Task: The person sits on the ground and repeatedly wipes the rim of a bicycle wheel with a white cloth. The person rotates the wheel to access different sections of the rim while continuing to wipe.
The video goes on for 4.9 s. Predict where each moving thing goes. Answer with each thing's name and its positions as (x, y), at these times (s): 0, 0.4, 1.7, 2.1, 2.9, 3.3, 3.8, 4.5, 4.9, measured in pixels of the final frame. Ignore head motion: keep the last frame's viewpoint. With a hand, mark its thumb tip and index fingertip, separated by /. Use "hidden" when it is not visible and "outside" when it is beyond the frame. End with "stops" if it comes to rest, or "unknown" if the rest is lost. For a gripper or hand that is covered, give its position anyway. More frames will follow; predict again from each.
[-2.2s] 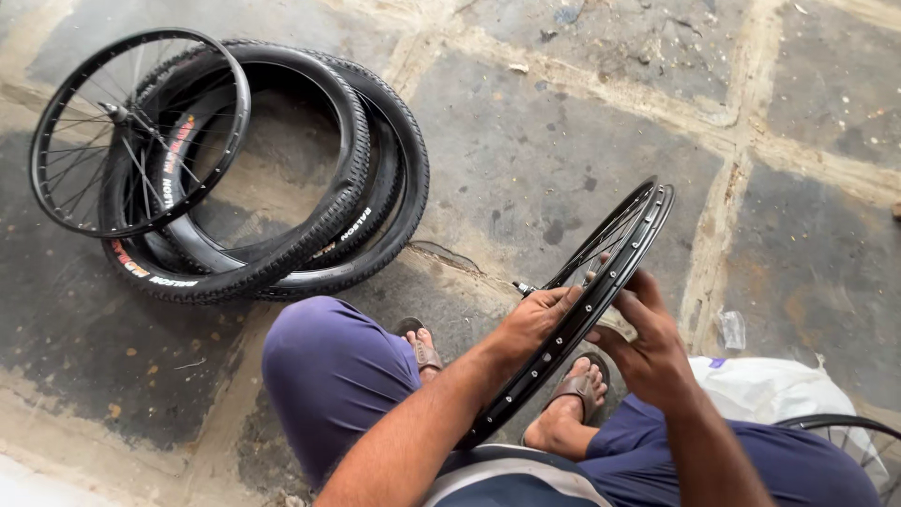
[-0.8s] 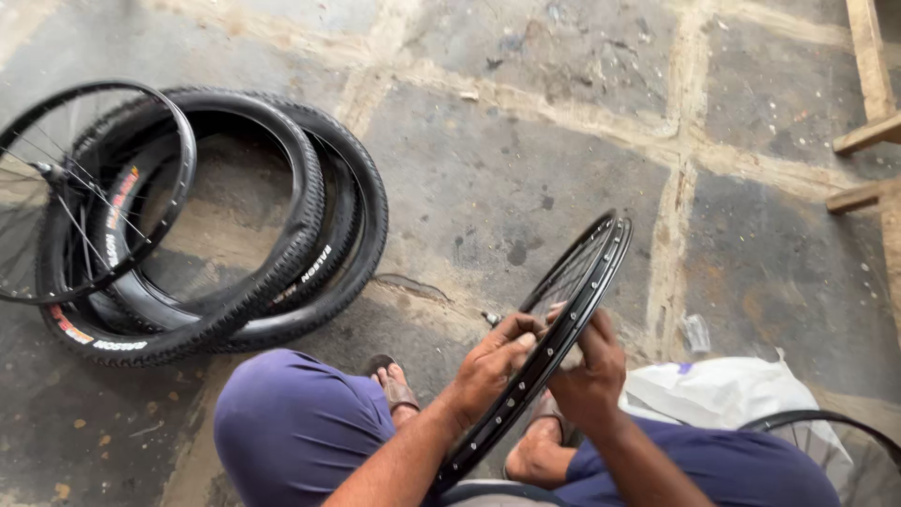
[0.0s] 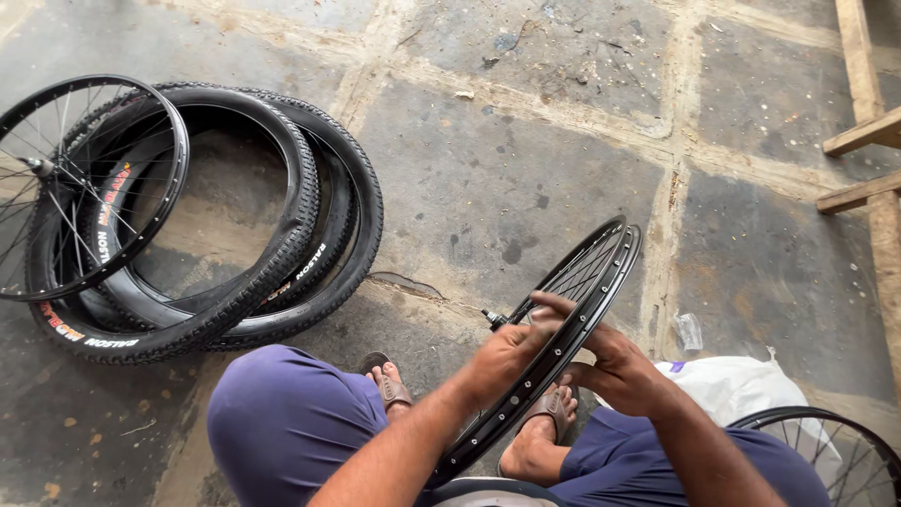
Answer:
black spoked bicycle wheel: (549, 338) (547, 337) (539, 286) (526, 297) (517, 325) (538, 271) (544, 265) (537, 328) (545, 328)
small metal spoke wrench: (567, 361) (569, 365) (707, 321) (579, 325) hidden hidden hidden hidden hidden
left hand: (532, 321)/(568, 348) (486, 315)/(557, 357) (518, 256)/(507, 198) (498, 341)/(507, 278) (523, 364)/(513, 276) (521, 305)/(497, 245) (530, 303)/(494, 237) (551, 397)/(504, 296) (553, 401)/(512, 299)
right hand: (555, 376)/(539, 326) (522, 363)/(542, 336) (725, 332)/(718, 315) (582, 339)/(583, 325) (518, 334)/(518, 304) (512, 290)/(499, 267) (509, 290)/(511, 263) (532, 356)/(527, 322) (526, 352)/(523, 317)

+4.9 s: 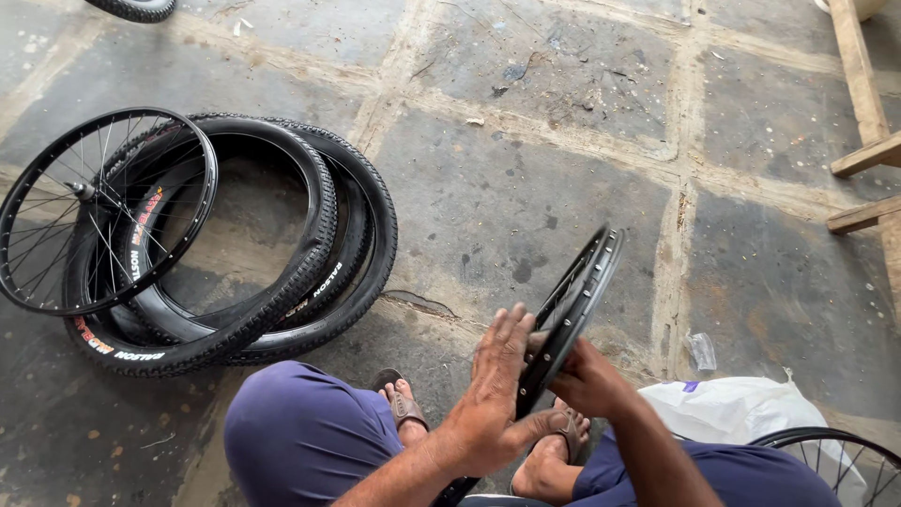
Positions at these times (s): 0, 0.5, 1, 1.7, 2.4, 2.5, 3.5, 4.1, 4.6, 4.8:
black spoked bicycle wheel: (552, 345) (553, 337) (549, 339) (543, 335) (545, 349) (544, 349) (545, 351) (551, 343) (551, 325) (554, 333)
small metal spoke wrench: hidden hidden (570, 368) (581, 339) (573, 357) (570, 359) (574, 358) (563, 350) (556, 344) hidden
left hand: (560, 417)/(519, 316) (557, 414)/(514, 318) (560, 420)/(518, 325) (540, 424)/(526, 351) (519, 461)/(513, 392) (517, 459)/(510, 388) (519, 461)/(512, 392) (517, 457)/(506, 378) (517, 401)/(520, 325) (522, 419)/(530, 332)
right hand: (534, 369)/(531, 335) (553, 373)/(534, 337) (525, 354)/(556, 353) (586, 358)/(586, 342) (537, 351)/(549, 331) (528, 343)/(556, 337) (537, 356)/(548, 336) (592, 325)/(583, 317) (557, 357)/(559, 341) (557, 358)/(550, 341)

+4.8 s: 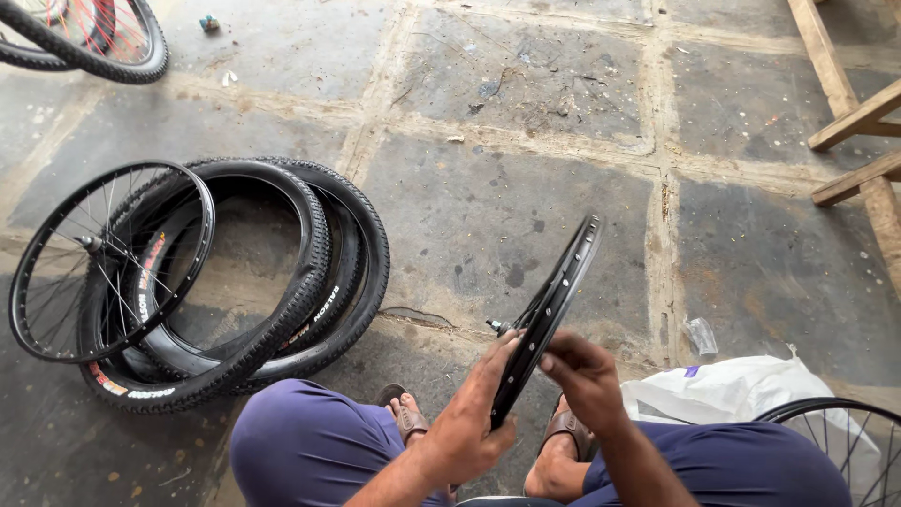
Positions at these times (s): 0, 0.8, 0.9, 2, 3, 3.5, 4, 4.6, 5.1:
black spoked bicycle wheel: (538, 331) (525, 353) (527, 355) (536, 356) (540, 349) (532, 344) (533, 345) (528, 353) (529, 356)
left hand: (513, 417)/(511, 331) (509, 337)/(541, 331) (527, 332)/(557, 337) (525, 363)/(554, 357) (500, 452)/(499, 385) (528, 407)/(519, 317) (534, 397)/(506, 320) (531, 335)/(557, 339) (530, 336)/(557, 333)
right hand: (546, 356)/(538, 340) (543, 356)/(549, 330) (560, 354)/(551, 330) (546, 381)/(542, 338) (568, 358)/(557, 340) (558, 347)/(555, 331) (527, 340)/(541, 327) (538, 360)/(547, 323) (539, 362)/(537, 317)

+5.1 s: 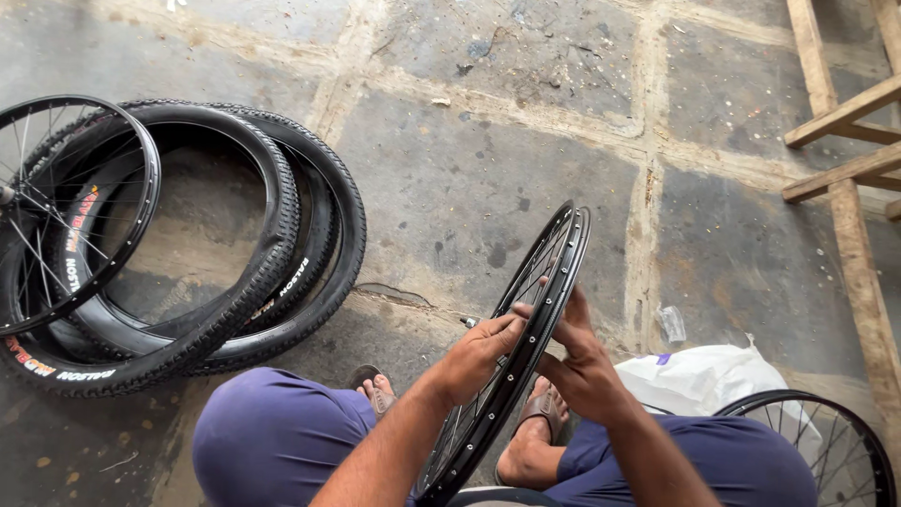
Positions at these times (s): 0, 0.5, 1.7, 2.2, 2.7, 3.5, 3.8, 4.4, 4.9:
small metal spoke wrench: hidden hidden hidden (543, 325) (532, 352) (550, 334) (547, 336) (537, 340) (547, 350)
left hand: (518, 325)/(544, 321) (516, 325)/(542, 324) (510, 322)/(535, 325) (534, 389)/(517, 297) (503, 435)/(490, 348) (513, 444)/(495, 357) (510, 442)/(487, 359) (506, 445)/(484, 365) (504, 453)/(488, 376)
right hand: (526, 353)/(527, 306) (528, 357)/(536, 307) (513, 352)/(528, 320) (535, 328)/(525, 320) (536, 341)/(538, 322) (513, 340)/(517, 315) (508, 341)/(524, 317) (530, 338)/(515, 321) (502, 344)/(530, 333)

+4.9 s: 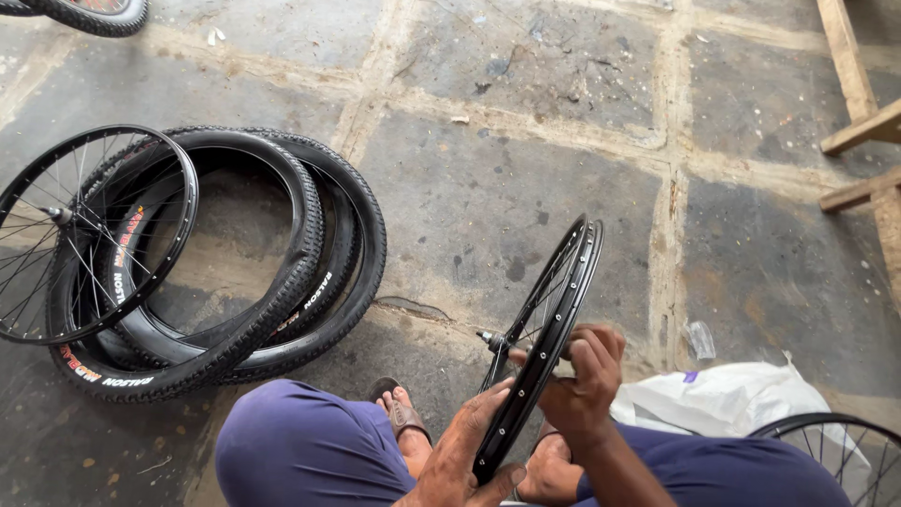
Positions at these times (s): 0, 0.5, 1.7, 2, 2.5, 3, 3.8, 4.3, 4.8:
black spoked bicycle wheel: (538, 352) (531, 345) (545, 265) (549, 282) (532, 342) (536, 351) (529, 344) (514, 339) (515, 335)
small metal spoke wrench: (563, 368) (566, 314) hidden hidden hidden hidden hidden (550, 324) hidden
left hand: (519, 472)/(502, 392) (480, 462)/(485, 385) (546, 266)/(561, 269) (550, 274)/(568, 296) (488, 293)/(562, 325) (529, 345)/(556, 343) (524, 324)/(544, 319) (510, 407)/(504, 316) (511, 407)/(475, 305)
right hand: (518, 360)/(546, 350) (571, 324)/(565, 311) (529, 268)/(512, 240) (532, 297)/(525, 267) (528, 345)/(532, 316) (545, 369)/(547, 334) (537, 351)/(556, 329) (557, 331)/(554, 313) (538, 312)/(512, 310)

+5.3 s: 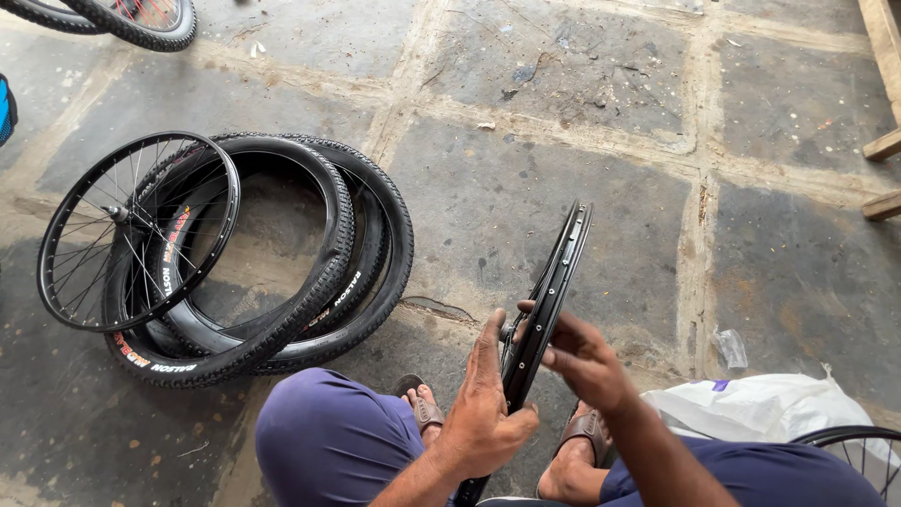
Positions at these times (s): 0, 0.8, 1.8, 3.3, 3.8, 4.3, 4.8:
left hand: (529, 411)/(490, 312) (537, 416)/(502, 318) (545, 419)/(505, 316) (551, 418)/(515, 321) (543, 413)/(503, 313) (539, 406)/(499, 308) (536, 404)/(490, 309)
right hand: (549, 349)/(524, 308) (540, 342)/(560, 333) (533, 335)/(531, 308) (586, 353)/(558, 320) (547, 348)/(555, 322) (541, 344)/(556, 313) (556, 327)/(531, 302)

